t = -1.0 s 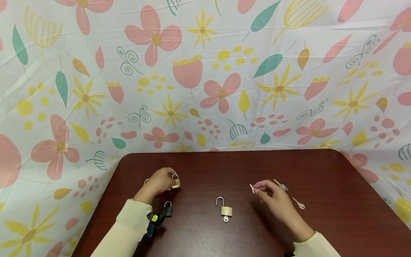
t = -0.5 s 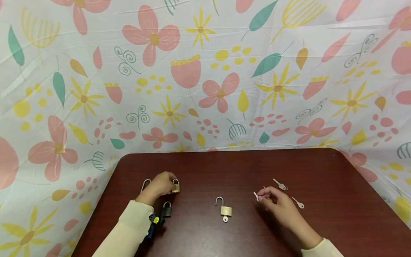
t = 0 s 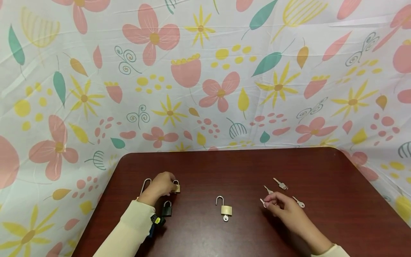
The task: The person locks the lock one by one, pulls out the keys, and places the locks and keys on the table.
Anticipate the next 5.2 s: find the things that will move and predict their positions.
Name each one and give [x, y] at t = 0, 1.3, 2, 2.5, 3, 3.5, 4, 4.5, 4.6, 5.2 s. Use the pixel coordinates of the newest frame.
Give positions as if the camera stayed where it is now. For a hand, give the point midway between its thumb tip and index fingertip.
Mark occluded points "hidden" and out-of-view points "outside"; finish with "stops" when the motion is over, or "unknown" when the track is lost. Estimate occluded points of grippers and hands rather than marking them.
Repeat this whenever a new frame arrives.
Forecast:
small silver key: [263, 203] [271, 216] [272, 214] [271, 214] hidden hidden hidden [272, 215] stops
larger brass padlock: [226, 209] [226, 209] [226, 209] [226, 209] [226, 209] [226, 210] [226, 208] [224, 190] [223, 188] [221, 187]
left hand: [183, 183] [187, 180] [217, 188] [226, 197] [225, 199] [226, 198] [229, 195] [224, 179] [223, 178] [225, 174]
right hand: [272, 203] [280, 216] [280, 215] [279, 211] [271, 208] [253, 205] [236, 200] [231, 190] [231, 188] [226, 189]

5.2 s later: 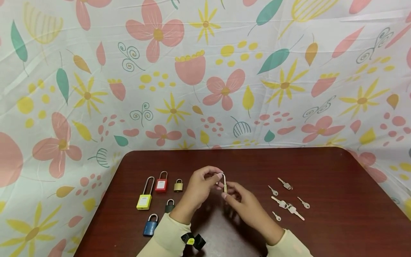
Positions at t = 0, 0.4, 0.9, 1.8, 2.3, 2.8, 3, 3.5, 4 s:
larger brass padlock: [225, 187] [224, 186] [228, 186] [231, 183] [225, 178] [228, 176] stops
silver round-headed key: hidden hidden [232, 197] [235, 193] [230, 187] [233, 184] stops
right hand: [230, 189] [230, 190] [233, 189] [237, 186] [239, 186] [242, 184] stops

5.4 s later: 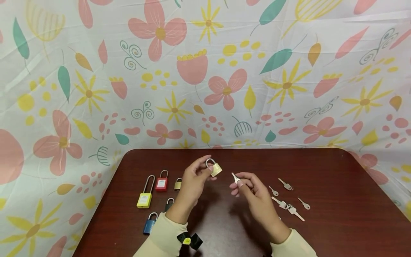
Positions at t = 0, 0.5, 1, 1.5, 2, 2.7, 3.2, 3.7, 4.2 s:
larger brass padlock: [215, 168] [201, 182] [193, 202] [193, 210] [193, 211] [192, 211] [192, 211] [193, 211] hidden
silver round-headed key: [236, 178] [242, 183] [256, 189] [277, 188] [296, 191] [313, 195] [313, 199] [313, 201] hidden
left hand: [219, 162] [208, 175] [201, 195] [200, 204] stops
right hand: [244, 180] [252, 185] [265, 190] [288, 190] [305, 192] [323, 195] [324, 199] [324, 200] unknown

